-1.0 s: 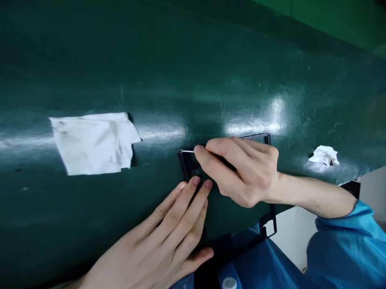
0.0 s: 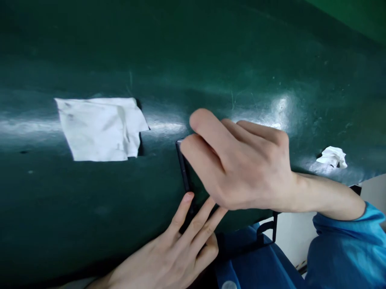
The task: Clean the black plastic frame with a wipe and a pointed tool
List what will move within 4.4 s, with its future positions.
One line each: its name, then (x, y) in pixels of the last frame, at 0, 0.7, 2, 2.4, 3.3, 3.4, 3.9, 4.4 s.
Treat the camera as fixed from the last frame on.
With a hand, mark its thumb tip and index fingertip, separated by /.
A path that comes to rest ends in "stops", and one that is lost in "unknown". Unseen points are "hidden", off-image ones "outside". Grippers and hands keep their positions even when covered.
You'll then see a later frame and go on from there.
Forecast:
thin pointed metal tool: (180, 142) (186, 138) (188, 140) (188, 143) (190, 142) (189, 143) (191, 147) (192, 150)
black rectangular plastic frame: (231, 193) (228, 186) (226, 187) stops
left hand: (201, 257)/(205, 240) (216, 238)/(226, 188) (205, 236)/(224, 189) stops
right hand: (209, 127)/(214, 160) (215, 127)/(208, 147) (218, 127)/(209, 140) (219, 128)/(213, 146) (212, 122)/(208, 150) (203, 121)/(215, 154) (210, 130)/(215, 154) (210, 129)/(219, 158)

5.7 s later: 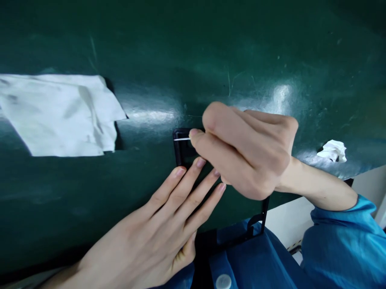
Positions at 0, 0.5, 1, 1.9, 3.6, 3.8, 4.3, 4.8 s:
thin pointed metal tool: (186, 139) (185, 141) (182, 146) hidden hidden hidden hidden hidden
left hand: (199, 232)/(220, 187) (200, 232)/(218, 190) (199, 232)/(220, 187) (200, 234)/(214, 195) (197, 234)/(213, 201) (197, 232)/(211, 200) (189, 233)/(206, 204) (193, 239)/(207, 209)
right hand: (224, 125)/(199, 144) (213, 128)/(212, 154) (200, 125)/(216, 158) unknown

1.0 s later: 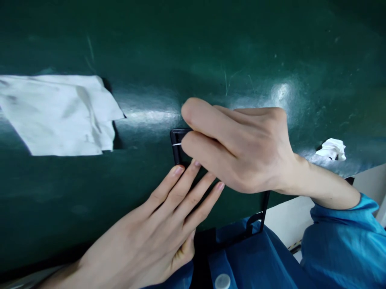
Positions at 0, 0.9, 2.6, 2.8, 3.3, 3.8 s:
left hand: (198, 231)/(219, 185) (200, 232)/(213, 194) (197, 233)/(212, 200) (197, 231)/(211, 199) (189, 232)/(205, 203) (193, 238)/(207, 208)

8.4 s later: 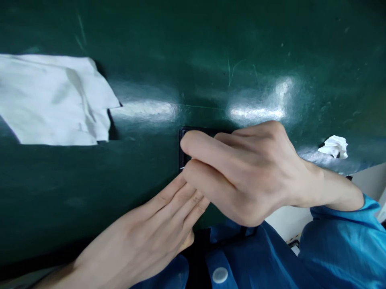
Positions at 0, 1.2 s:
thin pointed metal tool: (183, 168) (190, 120)
left hand: (188, 229)/(210, 198) (178, 206)/(197, 193)
right hand: (207, 147)/(217, 173) (208, 110)/(195, 114)

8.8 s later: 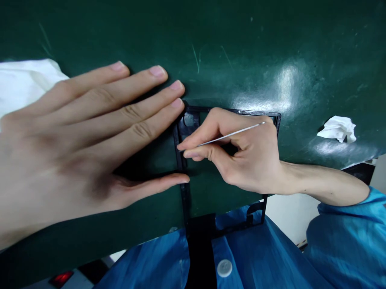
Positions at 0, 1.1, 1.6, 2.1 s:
right hand: (192, 140)/(188, 153) (181, 138)/(182, 149) (188, 133)/(183, 144) (194, 136)/(187, 151)

